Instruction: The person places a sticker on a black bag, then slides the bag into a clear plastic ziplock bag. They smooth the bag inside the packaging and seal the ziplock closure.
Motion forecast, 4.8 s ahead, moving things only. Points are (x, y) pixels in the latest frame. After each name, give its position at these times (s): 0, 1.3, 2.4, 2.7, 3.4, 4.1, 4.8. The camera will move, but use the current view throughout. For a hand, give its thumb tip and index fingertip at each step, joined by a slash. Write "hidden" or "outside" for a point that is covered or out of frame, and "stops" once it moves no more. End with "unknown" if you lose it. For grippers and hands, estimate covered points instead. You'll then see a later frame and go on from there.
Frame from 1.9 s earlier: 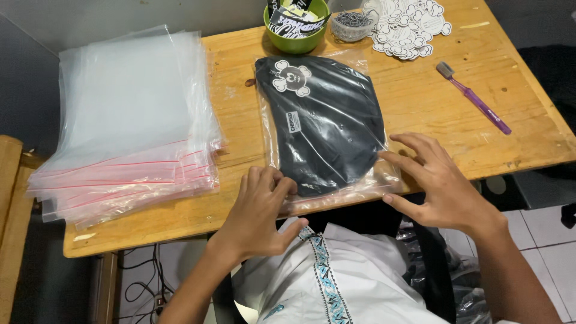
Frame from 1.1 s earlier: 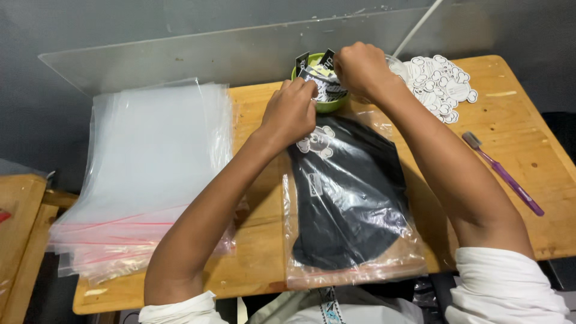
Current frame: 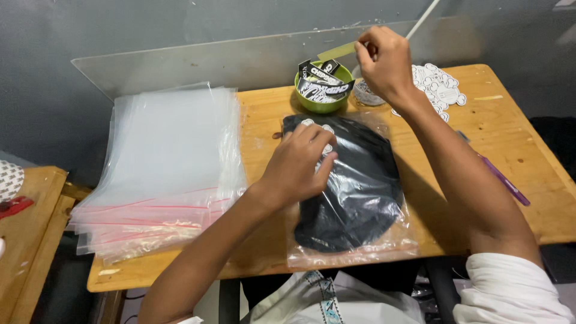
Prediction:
clear ziplock bag containing black fabric item: (347, 187) (344, 175) stops
black rectangular sticker with white lettering: (337, 51) (349, 197) (343, 173) stops
left hand: (333, 155)/(332, 146) (347, 224)/(342, 226) (318, 242)/(313, 211) (319, 244)/(308, 220) (334, 240)/(330, 219) (340, 245)/(341, 218) (339, 247)/(341, 218)
right hand: (359, 43)/(361, 51) (334, 269)/(357, 216) (426, 251)/(428, 243) (419, 236)/(422, 240) (426, 237)/(426, 247) (416, 239)/(421, 249) (411, 240)/(416, 249)

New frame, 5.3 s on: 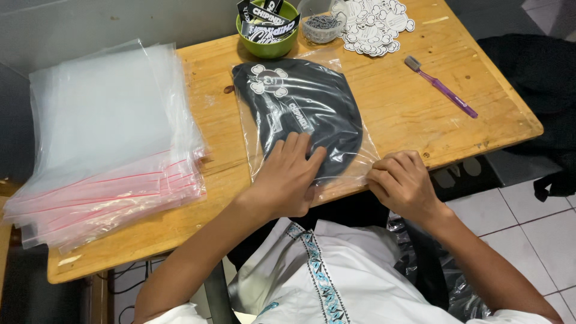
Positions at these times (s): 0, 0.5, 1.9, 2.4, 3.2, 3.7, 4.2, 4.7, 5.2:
right hand: (365, 171)/(370, 177) (366, 172)/(366, 179) (351, 173)/(355, 179) (347, 175)/(352, 178) (344, 177)/(346, 181) (340, 178)/(343, 179) (338, 176)/(340, 179) (332, 181)/(337, 183) (329, 183)/(332, 183)

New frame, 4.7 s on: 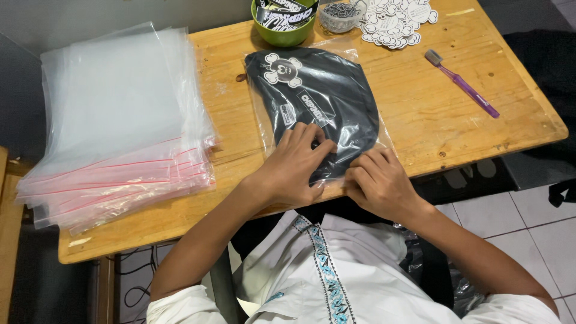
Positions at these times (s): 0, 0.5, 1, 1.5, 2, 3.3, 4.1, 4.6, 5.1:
left hand: (321, 188)/(331, 153) (320, 188)/(332, 152) (321, 189)/(332, 153) (322, 188)/(332, 153) (321, 187)/(332, 152) (312, 192)/(332, 151) (323, 146)/(331, 132) stops
right hand: (345, 175)/(351, 177) (341, 177)/(345, 177) (340, 178)/(344, 175) (336, 179)/(343, 176) (341, 175)/(342, 177) (334, 173)/(337, 177) (333, 179)/(337, 178) (331, 178)/(335, 182) (324, 178)/(331, 181)

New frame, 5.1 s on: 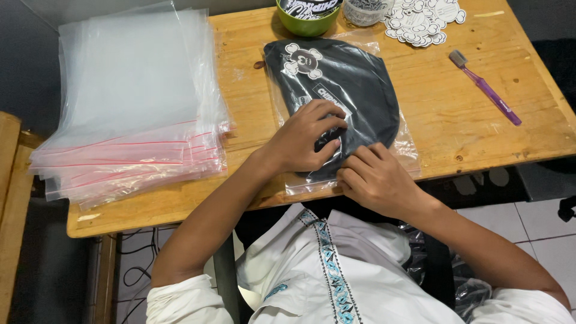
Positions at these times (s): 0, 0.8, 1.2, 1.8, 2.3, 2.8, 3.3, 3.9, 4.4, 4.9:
left hand: (338, 142)/(345, 128) (339, 143)/(345, 128) (341, 143)/(346, 128) (339, 143)/(346, 128) (341, 142)/(346, 128) (337, 139)/(346, 124) (334, 131)/(340, 120) stops
right hand: (339, 173)/(347, 177) (334, 176)/(343, 179) (336, 176)/(345, 179) (332, 179)/(339, 180) (333, 178)/(342, 178) (333, 177)/(344, 176) (335, 176)/(347, 180) (332, 178)/(342, 182) (323, 182)/(336, 186) (320, 182)/(330, 185)

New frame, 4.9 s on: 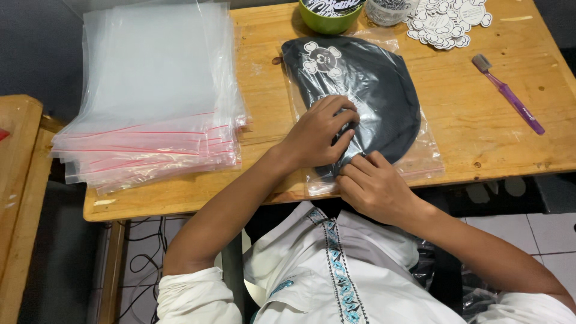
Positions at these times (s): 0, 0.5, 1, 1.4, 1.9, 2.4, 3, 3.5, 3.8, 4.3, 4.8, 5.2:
clear ziplock bag containing black fabric item: (356, 107) (356, 107) (356, 107) (356, 108) (344, 117) (352, 120) (421, 121) (406, 130) (378, 134) (367, 132) (365, 132) (363, 134)
black rectangular sticker with white lettering: (352, 101) (352, 101) (352, 101) (352, 101) (352, 101) (351, 106) (426, 99) hidden hidden hidden hidden hidden
left hand: (352, 131)/(355, 123) (351, 130)/(355, 122) (352, 131)/(354, 123) (350, 131)/(354, 122) (330, 150)/(341, 134) (349, 194)/(368, 160) (404, 153)/(414, 124) (407, 157)/(426, 133) (346, 120)/(339, 106) (391, 113)/(409, 79) (370, 119)/(389, 85) (368, 123)/(387, 89)
right hand: (335, 181)/(345, 185) (332, 180)/(341, 184) (328, 181)/(336, 181) (323, 180)/(329, 182) (352, 145)/(361, 152) (360, 49)/(365, 37) (486, 71)/(501, 58) (450, 93)/(430, 79) (403, 136)/(390, 101) (359, 158)/(382, 110) (356, 158)/(381, 111) (349, 162)/(376, 117)

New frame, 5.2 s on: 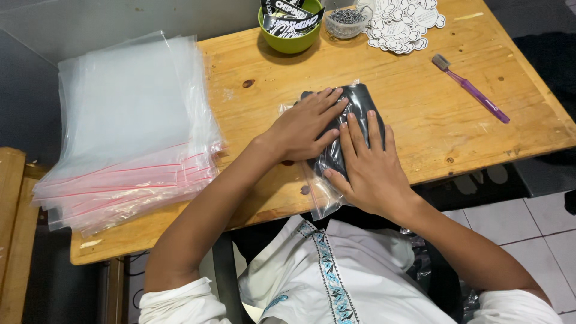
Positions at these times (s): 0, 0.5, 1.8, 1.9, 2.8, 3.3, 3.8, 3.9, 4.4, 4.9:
clear ziplock bag containing black fabric item: (334, 145) (333, 144) (345, 154) stops
left hand: (338, 134)/(351, 99) (340, 124)/(359, 99) (327, 162)/(326, 149) stops
right hand: (323, 174)/(344, 127) (322, 177)/(344, 130) (277, 97)/(288, 98) (279, 98)/(289, 100) (279, 102)/(289, 105) (281, 101)/(294, 105) (281, 104)/(294, 107) (280, 106)/(293, 108) (279, 111)/(293, 111) (285, 103)/(289, 105)

